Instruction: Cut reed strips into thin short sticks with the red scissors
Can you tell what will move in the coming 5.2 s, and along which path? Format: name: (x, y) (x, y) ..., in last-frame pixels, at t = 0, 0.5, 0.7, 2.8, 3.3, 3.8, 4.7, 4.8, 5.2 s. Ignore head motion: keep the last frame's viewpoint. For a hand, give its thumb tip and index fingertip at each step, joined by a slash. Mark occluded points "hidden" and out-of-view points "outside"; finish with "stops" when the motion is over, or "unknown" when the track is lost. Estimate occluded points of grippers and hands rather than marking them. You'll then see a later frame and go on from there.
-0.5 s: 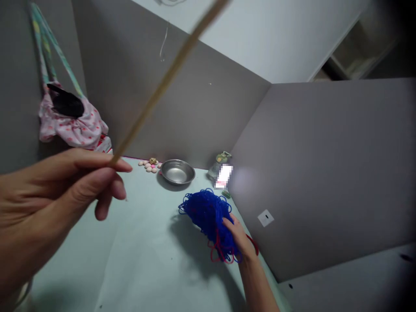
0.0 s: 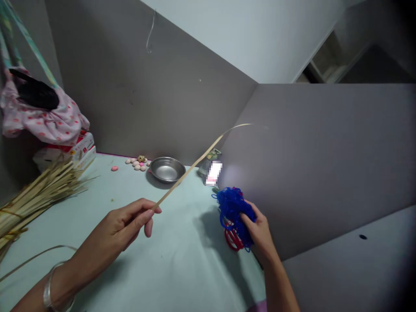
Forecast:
blue yarn bundle: (234, 215) (216, 229) (209, 225) (232, 226) stops
red scissors: (233, 237) (211, 247) (208, 253) (210, 242) stops
long reed strip: (166, 195) (151, 215) (149, 219) (155, 231) (140, 236) (126, 240) (138, 256) (142, 257) (149, 257)
left hand: (155, 210)/(159, 213) (141, 231)/(145, 238) (140, 233)/(144, 239) unknown
right hand: (240, 211)/(240, 201) (221, 224)/(218, 216) (225, 220)/(220, 211) (160, 222)/(150, 229) unknown

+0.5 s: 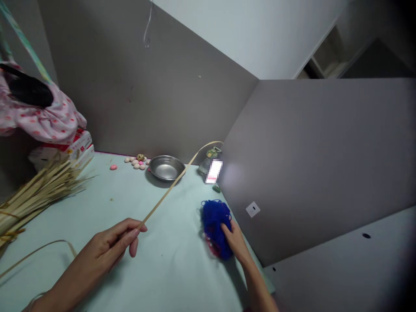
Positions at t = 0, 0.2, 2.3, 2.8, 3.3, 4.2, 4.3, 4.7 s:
blue yarn bundle: (216, 227) (209, 224) (232, 224) stops
long reed strip: (150, 215) (148, 219) (154, 231) (139, 236) (124, 240) (137, 257) (141, 257) (148, 257)
right hand: (221, 222)/(218, 215) (225, 218)/(220, 210) (159, 222)/(149, 230) unknown

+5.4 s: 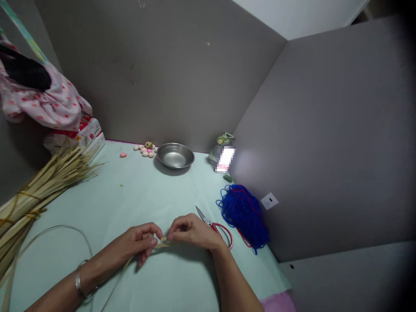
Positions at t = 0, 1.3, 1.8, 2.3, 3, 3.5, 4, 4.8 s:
red scissors: (218, 231) (218, 231) (218, 231) (218, 231) (218, 231) (218, 231) (207, 225) (158, 247)
long reed strip: (143, 251) (157, 262) (149, 243) (158, 237) (149, 228) (149, 228) (146, 221) (148, 231)
left hand: (161, 238)/(163, 241) (167, 241)/(162, 247) (158, 223)/(157, 228) (160, 241)/(158, 246) (150, 228)/(151, 237) (151, 227)/(150, 236) (146, 220)/(147, 230) (152, 229)/(152, 240)
right hand: (168, 239)/(169, 240) (166, 240)/(168, 236) (167, 221)/(163, 222) (200, 191)/(197, 190) (180, 205)/(176, 201) (173, 220)/(172, 211) (216, 234)/(212, 224) (163, 250)/(153, 242)

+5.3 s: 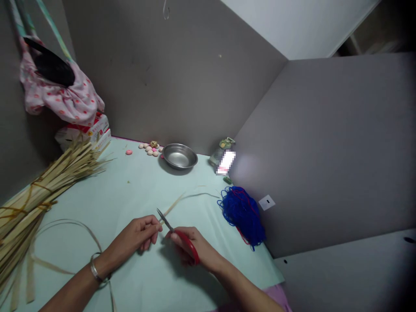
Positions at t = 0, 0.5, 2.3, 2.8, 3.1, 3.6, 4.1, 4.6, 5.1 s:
red scissors: (180, 238) (184, 237) (187, 240) (187, 240) (187, 240) (188, 243) (195, 244) stops
long reed strip: (101, 250) (97, 245) hidden hidden hidden (87, 243) (115, 226) (118, 221) (117, 222)
left hand: (164, 224)/(160, 235) (151, 210)/(150, 219) unknown
right hand: (171, 234)/(176, 249) (188, 244)/(189, 236) unknown

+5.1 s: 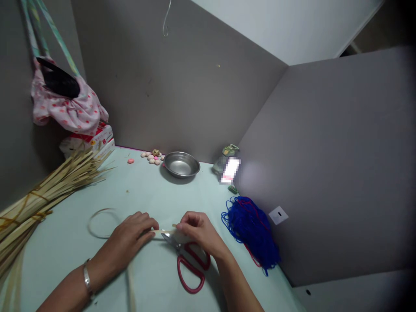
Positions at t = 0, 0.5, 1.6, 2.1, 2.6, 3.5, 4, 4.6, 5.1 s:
red scissors: (188, 260) (188, 260) (188, 260) (188, 260) (188, 260) (188, 260) (185, 264) (192, 251) (171, 247)
long reed strip: (107, 236) (141, 203) (156, 194) (166, 152) (251, 177) (268, 189) (255, 191) (215, 194) (220, 193)
left hand: (155, 231)/(157, 234) (146, 222)/(157, 219) (159, 218)/(167, 220) (163, 228)/(164, 233) (166, 234)/(166, 240) (167, 237)/(165, 248) (158, 222)/(155, 236) (152, 215)/(147, 230) (157, 224)/(157, 233)
right hand: (177, 224)/(182, 231) (169, 250)/(170, 254) (162, 242)/(160, 252) (168, 242)/(169, 243) (168, 238)/(169, 235) (168, 233)/(169, 235) (181, 250)/(184, 241) (197, 268)/(189, 234) (162, 256)/(160, 234)

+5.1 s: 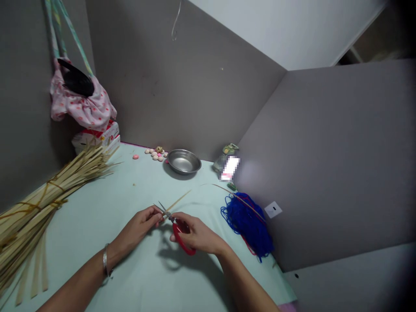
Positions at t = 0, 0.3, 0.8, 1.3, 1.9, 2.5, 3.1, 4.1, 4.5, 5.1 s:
red scissors: (179, 231) (177, 229) (186, 242) (190, 254) (190, 254) (190, 254) (190, 254) (190, 254) (190, 254) (189, 235)
long reed strip: (221, 188) (216, 190) (209, 212) (195, 200) (185, 209) (188, 211) (181, 219) (193, 224) (197, 215) (168, 183)
short reed stick: hidden hidden (156, 212) (139, 220) (138, 201) (132, 192) (143, 203) (140, 222) (128, 229) (144, 204)
left hand: (165, 213)/(163, 221) (163, 214)/(159, 224) (157, 208)/(159, 211) (138, 192)/(139, 192) (126, 190)/(126, 186) (120, 185)/(125, 180) (129, 189)/(131, 187) (172, 228)/(177, 216) (160, 215)/(157, 226) (150, 202)/(151, 211)
right hand: (169, 239)/(167, 222) (167, 230)/(163, 227) (186, 243)/(188, 236) (191, 206)/(193, 202) (184, 209)/(183, 213) (188, 211)/(186, 215) (177, 211)/(174, 200) (175, 222)/(174, 225) (174, 216)/(176, 218) (194, 243)/(185, 226)

